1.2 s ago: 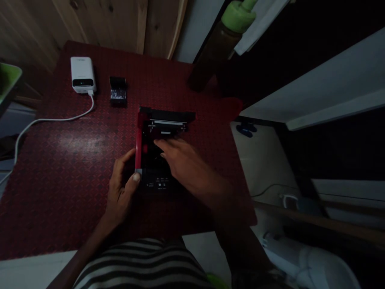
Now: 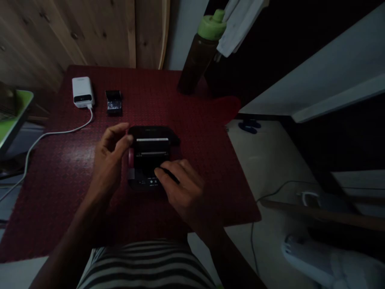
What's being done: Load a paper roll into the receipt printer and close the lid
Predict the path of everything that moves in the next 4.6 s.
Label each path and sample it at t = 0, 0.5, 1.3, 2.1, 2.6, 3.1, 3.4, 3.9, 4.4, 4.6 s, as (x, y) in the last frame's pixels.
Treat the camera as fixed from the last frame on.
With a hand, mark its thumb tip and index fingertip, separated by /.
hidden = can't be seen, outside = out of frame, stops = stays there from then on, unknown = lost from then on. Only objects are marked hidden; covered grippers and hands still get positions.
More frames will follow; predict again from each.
black paper roll with white ends: (152, 163) hidden hidden (151, 155) (147, 150) (145, 147) (167, 147) (181, 135) stops
left hand: (132, 134)/(127, 131) (136, 156)/(132, 143) (135, 167)/(131, 150) (133, 169)/(130, 151) (130, 171)/(130, 152) stops
right hand: (162, 171)/(153, 174) (162, 174)/(151, 172) (187, 180)/(180, 172) (187, 171)/(179, 167) (149, 150)/(143, 149) (150, 149)/(143, 144) (169, 152)/(164, 144) (177, 139)/(178, 132) (191, 163)/(187, 157) (187, 176)/(185, 166)

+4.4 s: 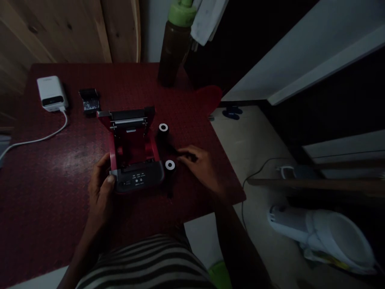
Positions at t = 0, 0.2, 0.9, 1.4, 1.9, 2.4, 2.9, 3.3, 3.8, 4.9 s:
black paper roll with white ends: (170, 166) (169, 165) (178, 153) (129, 151) (132, 152) (130, 153) (133, 162) hidden hidden (135, 155)
left hand: (112, 172)/(113, 154) (111, 172)/(112, 154) (112, 172)/(113, 154) (113, 173)/(112, 155) (113, 173)/(112, 154) (95, 143)/(96, 130) (111, 139)/(110, 131) (119, 159)/(112, 141) (117, 162)/(112, 145) (117, 170)/(113, 151)
right hand: (177, 156)/(173, 151) (174, 169)/(171, 160) (178, 161)/(169, 150) (136, 150)/(133, 155) (137, 149)/(128, 154) (130, 160)/(130, 167) (142, 170)/(136, 177) (141, 170)/(137, 177) (147, 178)/(141, 167) (151, 185)/(156, 165)

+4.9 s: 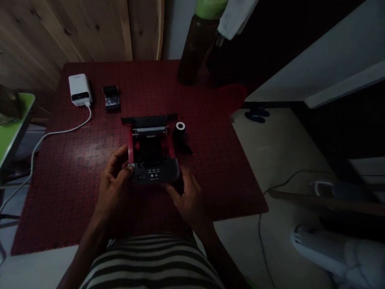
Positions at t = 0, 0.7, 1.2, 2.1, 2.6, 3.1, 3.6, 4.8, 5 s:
black paper roll with white ends: (180, 128) (180, 128) (180, 128) (180, 128) (180, 128) (162, 146) (146, 145) (148, 149) (149, 152)
black paper roll with white ends: (151, 151) (148, 147) (176, 146) (183, 162) stops
left hand: (134, 163)/(131, 145) (130, 167)/(129, 148) (131, 166)/(129, 148) (131, 164)/(131, 148) (130, 166)/(130, 148) (130, 166)/(130, 149) (130, 166)/(130, 149) (108, 115)/(119, 109) (122, 110)/(129, 121)
right hand: (165, 182)/(172, 163) (150, 146)/(142, 148) (177, 153)/(172, 145) (203, 173)/(194, 163) (177, 134)/(173, 125) (170, 152)/(161, 144) (152, 144)/(146, 147) (160, 156)/(153, 162) (161, 165)/(152, 167)

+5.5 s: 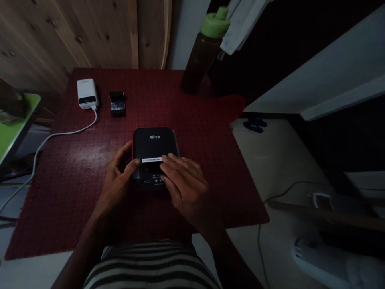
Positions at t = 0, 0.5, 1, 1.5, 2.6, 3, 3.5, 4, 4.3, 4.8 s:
black paper roll with white ends: hidden hidden hidden hidden (149, 148) (156, 149) (194, 124) (187, 130) stops
black paper roll with white ends: (185, 168) (185, 168) (185, 168) (185, 168) (185, 168) (185, 168) (185, 168) (185, 168) (185, 168) (202, 158)
left hand: (141, 156)/(135, 142) (137, 161)/(134, 147) (136, 169)/(133, 153) (137, 168)/(135, 154) (135, 170)/(134, 155) stops
right hand: (165, 173)/(157, 168) (173, 178)/(169, 164) (173, 187)/(183, 166) (173, 187)/(183, 165) (154, 148)/(147, 144) (160, 152)/(155, 149) (186, 128)/(190, 123) (191, 146)/(191, 137) (187, 174)/(182, 163) (196, 167)/(194, 157)

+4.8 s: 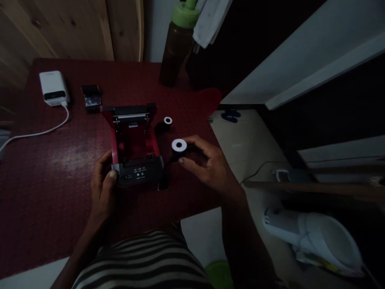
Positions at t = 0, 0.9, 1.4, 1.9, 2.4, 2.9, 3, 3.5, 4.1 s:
black paper roll with white ends: (179, 148) (129, 146) (127, 148) (130, 148) hidden hidden hidden hidden hidden
left hand: (114, 168)/(116, 152) (115, 169)/(115, 152) (114, 168)/(115, 152) (94, 113)/(101, 105) (121, 145)/(109, 125) (124, 154)/(115, 135) (125, 154)/(114, 135) (121, 164)/(116, 147) (119, 164)/(117, 147)
right hand: (176, 157)/(173, 148) (140, 143)/(135, 151) (136, 156)/(133, 167) (145, 160)/(136, 169) (148, 166)/(142, 173) (145, 164)/(141, 169) (145, 164)/(140, 168) (156, 182)/(163, 161) (154, 180)/(158, 162)

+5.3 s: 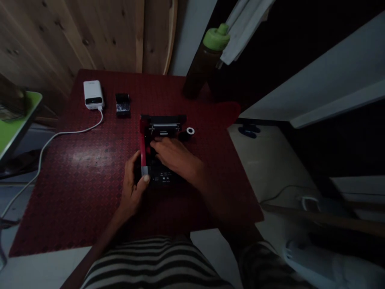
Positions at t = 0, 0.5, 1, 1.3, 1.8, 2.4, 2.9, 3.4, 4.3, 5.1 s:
black paper roll with white ends: (189, 132) (189, 132) (189, 132) (189, 132) (190, 134) (182, 149) (157, 151) (158, 154) (164, 155) hidden
black paper roll with white ends: (157, 150) (202, 155) (195, 170) (194, 172) (194, 172) (194, 172) hidden hidden hidden hidden
right hand: (158, 149)/(151, 151) (197, 164)/(194, 153) (188, 177)/(186, 166) (200, 183)/(195, 165) (181, 137)/(186, 131) (179, 159)/(175, 146) (163, 152)/(156, 155) (162, 155)/(150, 158) (174, 168)/(161, 169) (172, 169)/(164, 167)

